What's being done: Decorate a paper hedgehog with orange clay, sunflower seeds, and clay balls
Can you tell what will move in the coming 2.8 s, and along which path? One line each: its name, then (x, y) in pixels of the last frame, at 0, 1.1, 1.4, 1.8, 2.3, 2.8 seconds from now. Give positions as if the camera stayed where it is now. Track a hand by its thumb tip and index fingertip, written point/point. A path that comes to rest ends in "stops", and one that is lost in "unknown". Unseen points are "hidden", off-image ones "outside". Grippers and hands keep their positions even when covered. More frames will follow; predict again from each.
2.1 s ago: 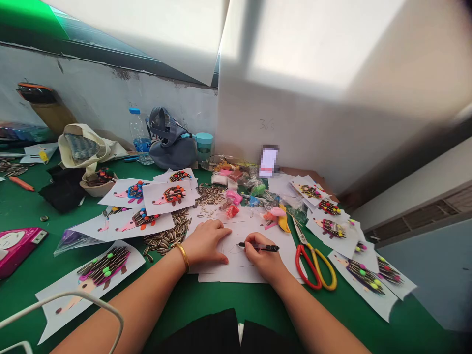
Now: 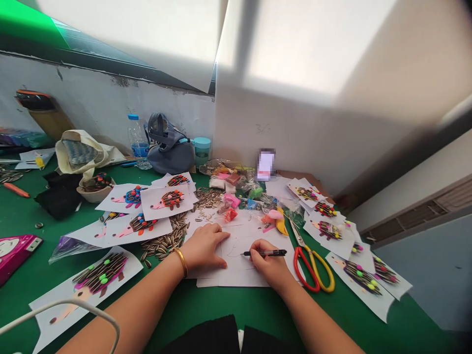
black pen: (265, 253) (279, 243) (279, 244) (271, 255) (268, 256) (267, 256)
right hand: (252, 250)/(251, 254) (268, 243)/(267, 248) (268, 243)/(267, 247) (259, 250)/(258, 255) (256, 253)/(255, 256) (256, 255)/(255, 258)

